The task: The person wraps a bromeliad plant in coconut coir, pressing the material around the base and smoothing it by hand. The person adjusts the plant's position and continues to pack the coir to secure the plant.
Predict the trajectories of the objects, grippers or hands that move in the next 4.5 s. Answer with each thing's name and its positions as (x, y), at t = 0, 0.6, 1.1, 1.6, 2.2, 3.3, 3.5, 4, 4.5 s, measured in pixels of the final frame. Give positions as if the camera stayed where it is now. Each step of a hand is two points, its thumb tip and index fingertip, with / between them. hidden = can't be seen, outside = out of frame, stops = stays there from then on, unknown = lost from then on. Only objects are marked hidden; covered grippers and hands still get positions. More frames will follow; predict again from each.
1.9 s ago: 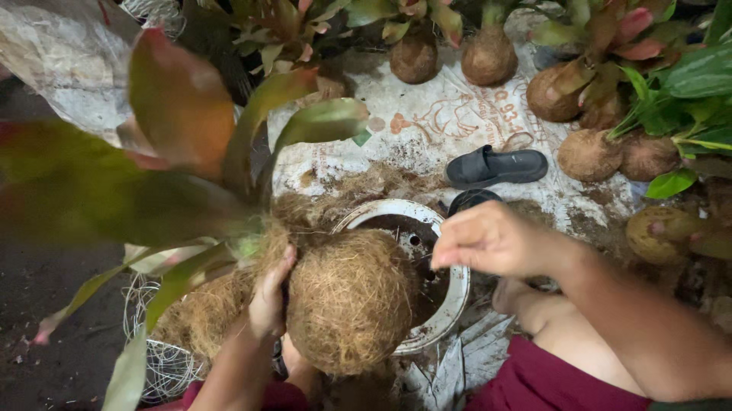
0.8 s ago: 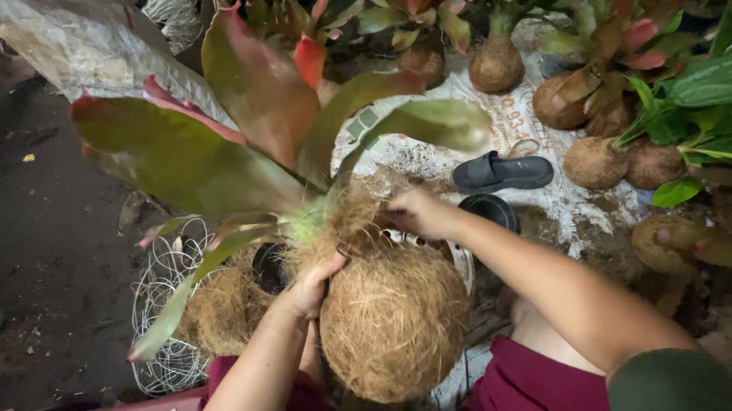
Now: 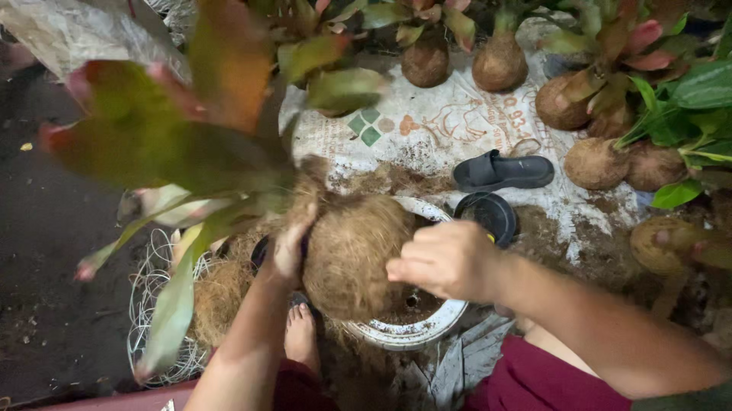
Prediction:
bromeliad with coir-wrapped root ball: (352, 253) (372, 255) (371, 257) (391, 292) (335, 243) (345, 232) (350, 248) (375, 282) (338, 236)
left hand: (309, 209)/(314, 194) (310, 212)/(332, 204) (334, 208)/(339, 194) (342, 229)/(353, 202) (274, 208)/(301, 200) (287, 207)/(294, 202) (301, 216)/(306, 203) (306, 232)/(337, 202) (268, 202)/(296, 188)
right hand: (393, 273)/(396, 271) (394, 284)/(391, 280) (389, 279)/(404, 273) (399, 209)/(399, 204) (414, 291)/(422, 282) (385, 320)/(390, 315) (388, 309)/(395, 302) (387, 232)/(386, 231) (408, 305)/(411, 295)

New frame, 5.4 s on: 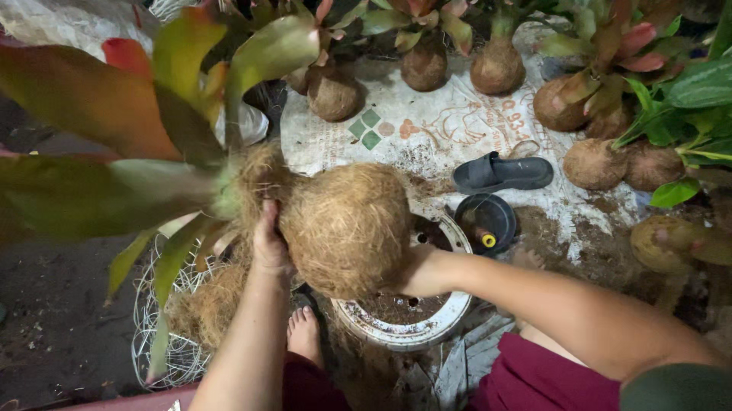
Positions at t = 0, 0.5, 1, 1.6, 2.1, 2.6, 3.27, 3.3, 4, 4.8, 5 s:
bromeliad with coir-wrapped root ball: (341, 228) (356, 273) (366, 262) (367, 276) (364, 248) (350, 265) (353, 233) (349, 229) (385, 262) (379, 259) (369, 270)
left hand: (270, 206)/(295, 187) (299, 227)/(325, 196) (283, 233)/(322, 194) (325, 236)/(331, 206) (298, 225)/(305, 190) (303, 224)/(313, 198) (284, 210)/(297, 183) (282, 206)/(292, 180) (350, 222)/(360, 211) (385, 208)/(378, 193) (379, 228)/(372, 200)
right hand: (390, 292)/(383, 285) (413, 271)/(416, 256) (387, 263)/(385, 261) (399, 262)/(399, 255) (382, 257)/(378, 256) (409, 289)/(411, 278) (383, 294)/(377, 284) (382, 302)/(376, 290) (411, 225)/(419, 219) (395, 239)/(406, 236) (382, 254)/(391, 247)

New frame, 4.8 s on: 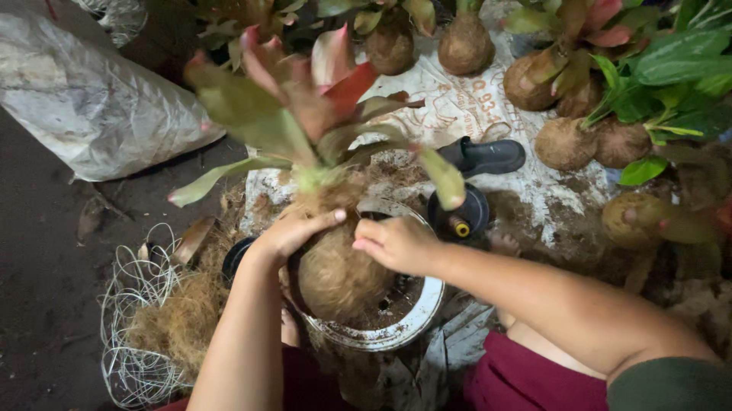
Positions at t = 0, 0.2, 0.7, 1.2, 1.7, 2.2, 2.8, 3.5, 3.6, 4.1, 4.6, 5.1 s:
bromeliad with coir-wrapped root ball: (341, 268) (331, 281) (338, 276) (358, 248) (366, 241) (367, 239) (367, 236) (376, 225) (378, 223) stops
left hand: (342, 215)/(336, 199) (337, 237)/(331, 206) (333, 233)/(329, 208) (336, 227)/(307, 204) (337, 230)/(308, 203) (338, 232)/(307, 202) (337, 232)/(306, 202) (342, 225)/(310, 196) stops
right hand: (355, 247)/(366, 242) (341, 265)/(351, 256) (342, 239)/(340, 232) (370, 210)/(372, 204) (376, 201)/(380, 195) (380, 196)/(384, 192) (379, 195)/(383, 191) (401, 178)/(410, 178) (408, 177)/(416, 176) stops

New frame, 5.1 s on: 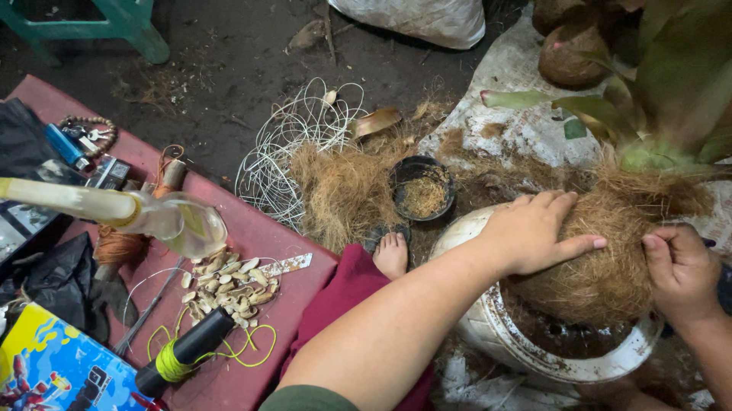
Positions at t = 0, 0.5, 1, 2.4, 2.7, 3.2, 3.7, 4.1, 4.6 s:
bromeliad with coir-wrapped root ball: (595, 258) (597, 258) (594, 258) (590, 259) (590, 258) (588, 258) (599, 273) (593, 286) (603, 295)
left hand: (603, 246)/(568, 191) (601, 245)/(568, 190) (596, 243)/(564, 191) (591, 243)/(563, 190) (591, 242)/(562, 191) (585, 244)/(560, 194) (589, 236)/(573, 187) (565, 237)/(568, 207) (578, 247)/(580, 214)
right hand: (651, 242)/(655, 248) (651, 239)/(652, 244) (644, 235)/(646, 239) (643, 236)/(646, 241) (640, 237)/(643, 241) (641, 238)/(642, 242) (575, 234)/(582, 239) (542, 215)/(549, 221) (555, 207)/(561, 213)

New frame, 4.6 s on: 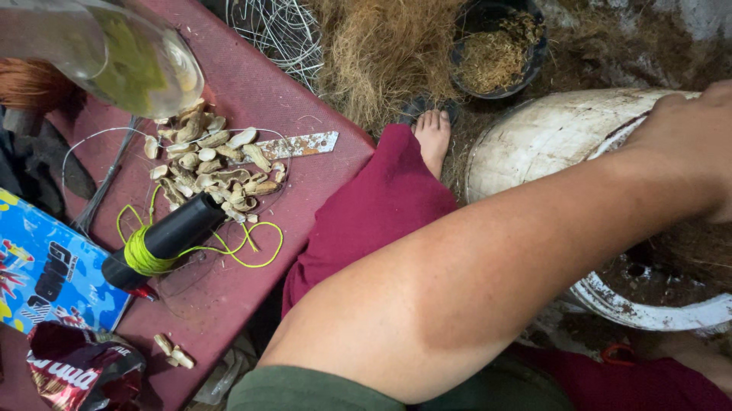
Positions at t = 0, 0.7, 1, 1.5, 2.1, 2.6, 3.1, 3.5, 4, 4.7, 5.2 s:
bromeliad with coir-wrapped root ball: (703, 245) (650, 240) (639, 282) (620, 273) (573, 232) (680, 265) (697, 184) (655, 241) outside (633, 240) (669, 127)
left hand: (721, 189)/outside (704, 235)/(665, 146) (702, 285)/(671, 172) (705, 240)/(731, 200) (617, 188)/(630, 145) outside/(730, 146) outside (716, 164)/(700, 159) outside (692, 157)/(707, 89) (712, 32)/(664, 39)
right hand: (665, 124)/(670, 134) (729, 215)/(727, 224) (712, 261)/(713, 257) (687, 262)/(697, 255) (724, 284)/outside outside (726, 349)/(729, 335) outside (649, 235)/(651, 231) outside (628, 267)/(612, 253)

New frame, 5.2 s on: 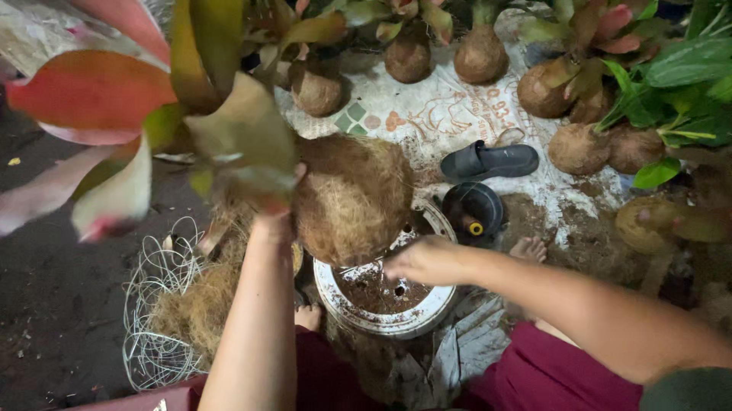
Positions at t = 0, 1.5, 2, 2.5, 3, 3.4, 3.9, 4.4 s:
bromeliad with coir-wrapped root ball: (349, 196) (392, 264) (374, 205) (385, 246) (376, 208) (370, 205) (393, 238) (367, 192)
left hand: (301, 168)/(302, 176) (332, 183)/(342, 171) (323, 180)/(324, 165) (344, 196)/(333, 167) (319, 180)/(326, 161) (339, 169)/(345, 160) (332, 193)/(345, 179) (327, 162)/(321, 155)
right hand: (393, 275)/(388, 272) (413, 174)/(422, 172) (414, 265)/(403, 265) (415, 191)/(421, 195) (394, 242)/(394, 243) (411, 242)/(405, 238) (415, 190)/(413, 192) (390, 275)/(393, 270)

